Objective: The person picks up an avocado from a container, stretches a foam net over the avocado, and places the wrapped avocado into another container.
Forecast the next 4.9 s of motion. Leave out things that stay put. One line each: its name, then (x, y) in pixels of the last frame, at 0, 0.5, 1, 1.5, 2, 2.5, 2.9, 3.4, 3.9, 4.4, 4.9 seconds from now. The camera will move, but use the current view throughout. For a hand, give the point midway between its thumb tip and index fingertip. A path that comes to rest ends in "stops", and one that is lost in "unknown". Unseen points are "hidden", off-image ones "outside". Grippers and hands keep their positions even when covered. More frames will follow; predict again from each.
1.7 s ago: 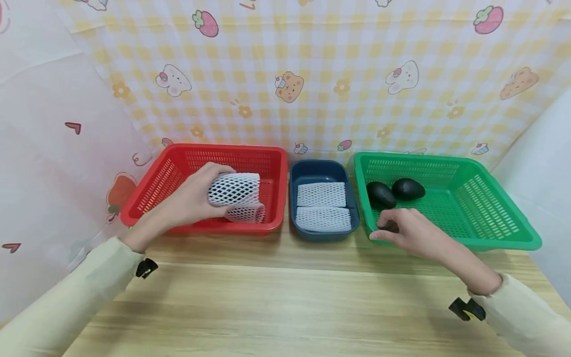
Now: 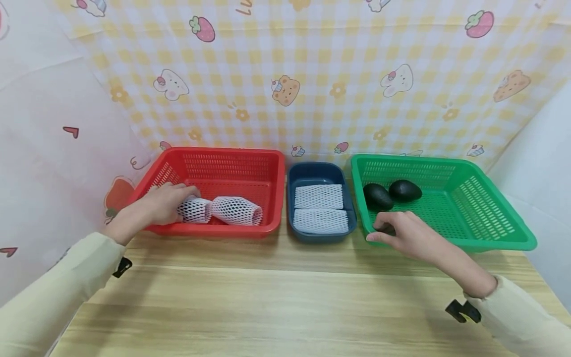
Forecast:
left hand: (188, 211) (203, 203) (238, 205) (269, 223) (270, 230) (269, 232) stops
right hand: (370, 239) (370, 239) (370, 238) (369, 237) (369, 238) (370, 239) (371, 237) (385, 214) (375, 191) (371, 192) (367, 195)

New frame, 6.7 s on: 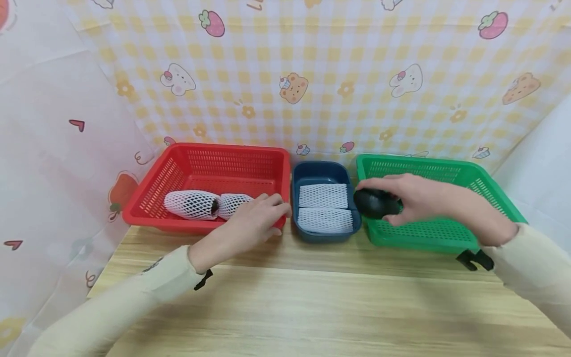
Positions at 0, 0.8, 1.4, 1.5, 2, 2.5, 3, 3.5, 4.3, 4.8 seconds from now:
dark avocado: (377, 203) (343, 263) (339, 286) (339, 287) (339, 287) (338, 287) (338, 286) (339, 287) (337, 280) (334, 275)
white foam net sleeve: (326, 220) (326, 220) (326, 220) (326, 220) (326, 220) (338, 224) (339, 222) (346, 218) (334, 232) (329, 232)
left hand: (284, 228) (307, 224) (329, 224) (331, 223) (333, 218) (329, 219) (330, 216) (334, 214) (316, 228) (309, 229)
right hand: (369, 205) (335, 267) (331, 290) (331, 291) (331, 292) (331, 292) (331, 291) (331, 292) (327, 282) (327, 277)

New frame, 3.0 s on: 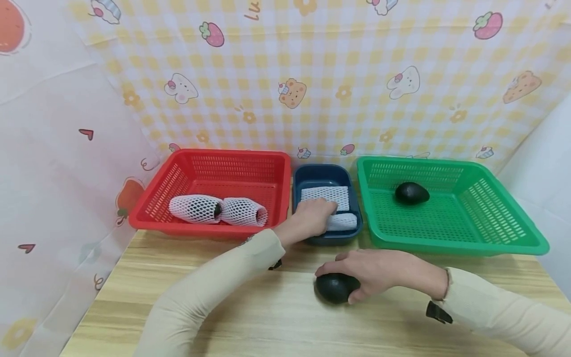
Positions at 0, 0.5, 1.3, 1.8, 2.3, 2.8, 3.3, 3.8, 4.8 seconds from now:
dark avocado: (337, 287) (338, 288) (335, 281) (333, 276) stops
white foam net sleeve: (335, 222) (340, 217) (325, 230) (318, 229) (311, 231) (305, 224) (303, 215) (311, 219) (308, 218)
left hand: (331, 218) (334, 216) (314, 230) (307, 229) (298, 230) (292, 224) (291, 215) (301, 214) (275, 214)
right hand: (331, 292) (331, 293) (327, 284) (327, 279) (328, 275) (333, 270) (334, 230) (328, 231) (338, 232)

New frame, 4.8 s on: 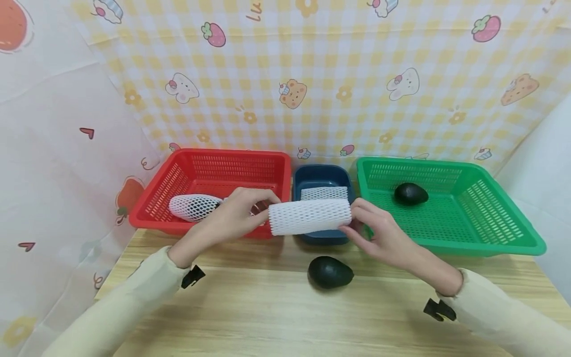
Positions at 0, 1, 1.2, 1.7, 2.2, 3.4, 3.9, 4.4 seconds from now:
dark avocado: (330, 272) (330, 272) (330, 272) (330, 272) (330, 272) (354, 251) (366, 223) (355, 216)
left hand: (275, 213) (268, 203) (269, 207) (272, 212) (273, 215) (268, 211) stops
right hand: (339, 231) (337, 260) (339, 245) (333, 272) (326, 277) (351, 253) (363, 226) (352, 220)

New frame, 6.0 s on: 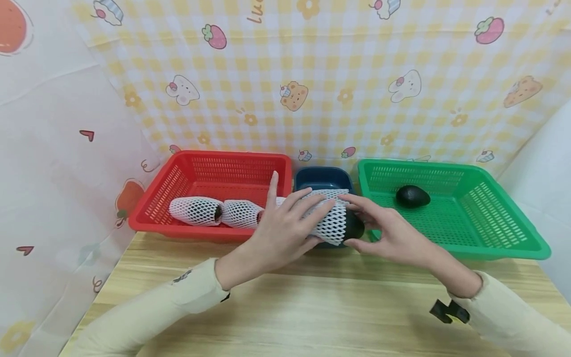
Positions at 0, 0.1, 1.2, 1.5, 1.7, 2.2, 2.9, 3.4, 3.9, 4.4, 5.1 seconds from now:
dark avocado: (341, 223) (340, 223) (334, 218) (331, 218) (330, 218) (326, 222) (321, 221) (321, 223) (320, 223) stops
white foam net sleeve: (326, 221) (325, 221) (323, 218) (322, 218) (321, 219) (318, 222) (314, 223) (315, 226) (319, 225) stops
right hand: (343, 221) (344, 221) (347, 224) (343, 223) (342, 225) (341, 227) (335, 225) stops

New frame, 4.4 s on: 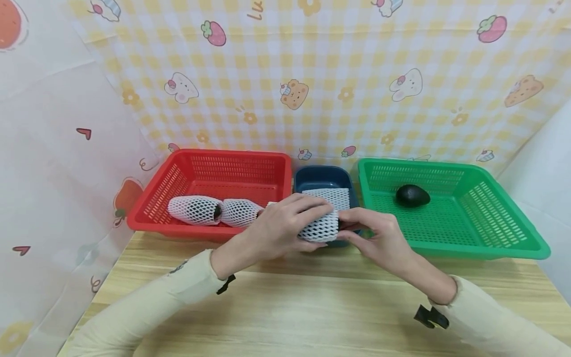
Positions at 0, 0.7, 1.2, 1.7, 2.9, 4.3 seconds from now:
dark avocado: (317, 222) (317, 224) (315, 224) hidden (314, 225) (297, 217)
white foam net sleeve: (318, 225) (320, 228) (320, 229) (313, 220) (317, 225) (303, 217)
left hand: (326, 230) (329, 233) (328, 233) (339, 240) (312, 226) (294, 217)
right hand: (333, 229) (337, 228) (339, 225) (320, 228) (334, 225) (350, 230)

